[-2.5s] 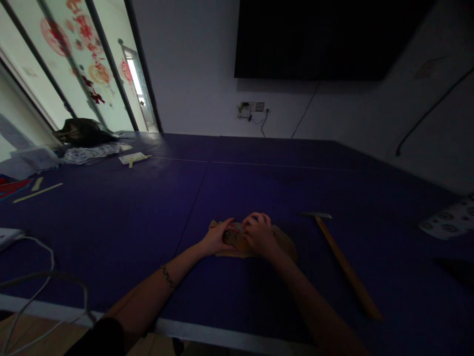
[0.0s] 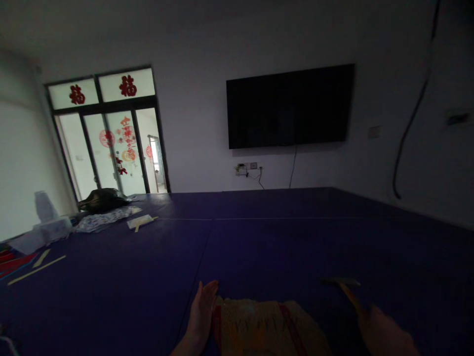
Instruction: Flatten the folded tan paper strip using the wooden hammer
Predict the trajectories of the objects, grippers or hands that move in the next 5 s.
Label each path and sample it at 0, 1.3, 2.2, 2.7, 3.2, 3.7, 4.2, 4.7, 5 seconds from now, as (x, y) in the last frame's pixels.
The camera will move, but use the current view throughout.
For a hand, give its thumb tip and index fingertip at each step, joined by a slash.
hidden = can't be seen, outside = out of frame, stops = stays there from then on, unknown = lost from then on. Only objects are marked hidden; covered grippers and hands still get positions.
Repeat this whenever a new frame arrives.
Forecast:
left hand: (201, 284)/(215, 283) (203, 279)/(215, 279) (203, 277)/(217, 281) (203, 277)/(217, 281) (204, 278)/(217, 281) (203, 277)/(217, 281) (204, 277)/(217, 281) (216, 285)/(221, 287) (220, 289)/(225, 290)

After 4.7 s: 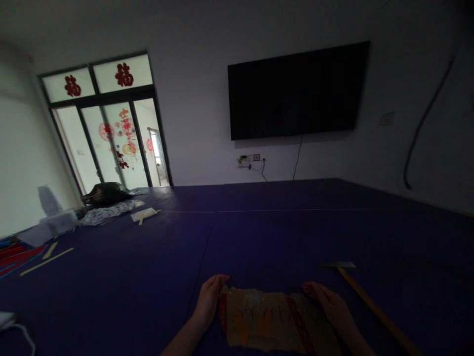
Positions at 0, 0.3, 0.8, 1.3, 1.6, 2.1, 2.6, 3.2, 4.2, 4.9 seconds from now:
folded tan paper strip with red bands: (270, 319) (270, 319) (270, 319) (270, 319) (270, 319) (270, 319) (270, 319) (274, 323) (284, 335) (341, 353)
left hand: (221, 277)/(226, 279) (225, 280)/(230, 282) (225, 281)/(230, 283) (224, 281)/(230, 283) (223, 280)/(231, 283) (223, 280)/(231, 283) (223, 280)/(230, 284) (223, 278)/(230, 280) (257, 338)/(261, 329) (306, 343)/(306, 332)
right hand: (311, 286)/(304, 288) (311, 286)/(304, 289) (311, 286)/(304, 289) (312, 286)/(303, 289) (312, 286)/(304, 289) (312, 286)/(303, 289) (309, 286)/(300, 290) (304, 287)/(296, 294) (317, 327)/(314, 331) (393, 280)/(380, 279)

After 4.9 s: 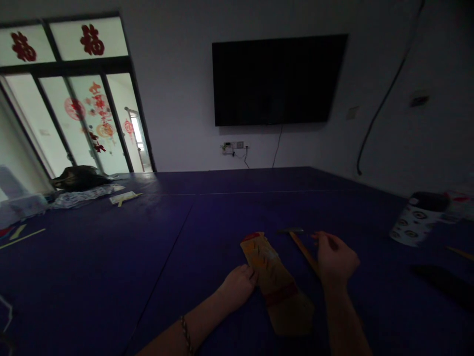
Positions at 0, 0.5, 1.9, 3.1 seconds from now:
folded tan paper strip with red bands: (276, 282) (296, 284) (293, 273) (293, 273)
left hand: (257, 283)/(259, 277) (275, 284)/(275, 282) (220, 275)/(227, 263) (219, 280)/(226, 264)
right hand: (319, 233)/(313, 234) (325, 235)/(319, 234) (219, 275)/(218, 272) (217, 281)/(215, 273)

